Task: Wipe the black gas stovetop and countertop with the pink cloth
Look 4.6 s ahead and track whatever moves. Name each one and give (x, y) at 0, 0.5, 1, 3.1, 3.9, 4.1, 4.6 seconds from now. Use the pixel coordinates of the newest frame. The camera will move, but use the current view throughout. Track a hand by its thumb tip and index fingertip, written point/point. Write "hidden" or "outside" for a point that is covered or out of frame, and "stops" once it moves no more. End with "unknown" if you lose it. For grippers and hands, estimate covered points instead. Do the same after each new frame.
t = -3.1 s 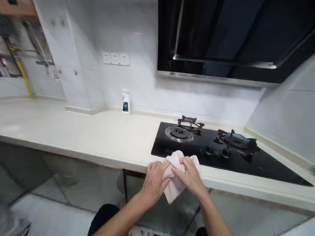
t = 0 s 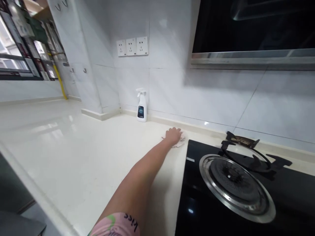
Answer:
pink cloth: (176, 140) (198, 147) (200, 185) (273, 213) (303, 200) outside outside
left hand: (183, 134)/(180, 130) (208, 146)/(206, 143) (217, 200)/(217, 186) (223, 203)/(225, 203) (222, 208)/(219, 213) (223, 209)/(220, 213) (224, 213)/(222, 217)

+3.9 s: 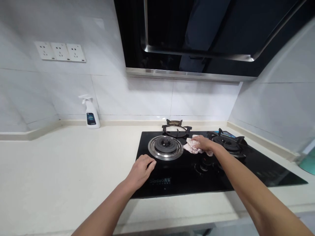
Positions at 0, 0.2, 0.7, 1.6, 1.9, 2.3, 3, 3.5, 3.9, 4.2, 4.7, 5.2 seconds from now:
pink cloth: (195, 145) (200, 142) (207, 155) (224, 140) (238, 142) (233, 159) (214, 176) (174, 206) (178, 182) (176, 194) (165, 192) (112, 217)
left hand: (155, 162)/(156, 166) (155, 162)/(156, 166) (156, 164)/(157, 167) (155, 164)/(156, 168) (156, 165)/(156, 167) (156, 165)/(157, 166) (157, 167)/(158, 166) (172, 226)/(170, 181) (142, 176)/(146, 170) (141, 179)/(142, 170) (159, 199)/(158, 187) (106, 212)/(104, 198)
right hand: (195, 147)/(192, 140) (199, 144)/(198, 138) (214, 162)/(205, 160) (224, 131)/(227, 130) (235, 142)/(236, 137) (232, 163)/(233, 158) (210, 185)/(210, 178) (180, 211)/(168, 185) (210, 176)/(205, 170) (217, 188)/(217, 175) (176, 190)/(171, 178) (122, 228)/(129, 215)

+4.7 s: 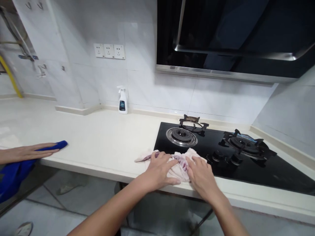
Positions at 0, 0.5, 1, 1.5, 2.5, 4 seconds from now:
pink cloth: (178, 165) (139, 170) (205, 182) (192, 161) (180, 159) (165, 174)
left hand: (173, 168)/(173, 160) (135, 167)/(133, 158) (204, 195)/(195, 178) (189, 171)/(188, 153) (167, 168)/(163, 151) (152, 155)/(153, 153)
right hand: (187, 166)/(184, 158) (147, 174)/(151, 170) (218, 181)/(216, 183) (204, 157)/(202, 156) unknown

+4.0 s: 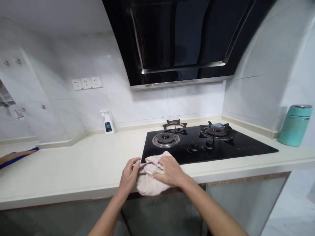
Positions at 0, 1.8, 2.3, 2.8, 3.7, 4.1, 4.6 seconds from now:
pink cloth: (154, 176) hidden (289, 200) (287, 217) (174, 179) (170, 203) (171, 216)
left hand: (138, 161)/(141, 160) (146, 163)/(145, 166) (147, 163)/(145, 166) (147, 164)/(145, 167) (149, 180)/(151, 176) (171, 215)/(170, 199) (163, 181)/(166, 188)

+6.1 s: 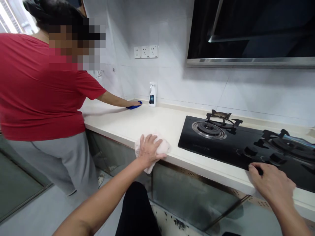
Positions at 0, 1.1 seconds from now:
pink cloth: (154, 150) (229, 176)
left hand: (167, 156)/(161, 141) (241, 193)/(248, 174)

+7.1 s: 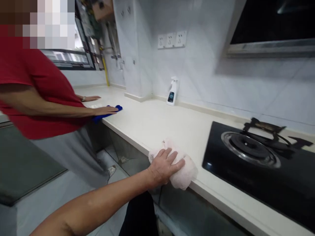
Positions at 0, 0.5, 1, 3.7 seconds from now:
pink cloth: (176, 168) (217, 191) (254, 207) hidden
left hand: (174, 174)/(184, 161) (220, 199)/(233, 192) outside/(290, 229) (211, 168)/(212, 158)

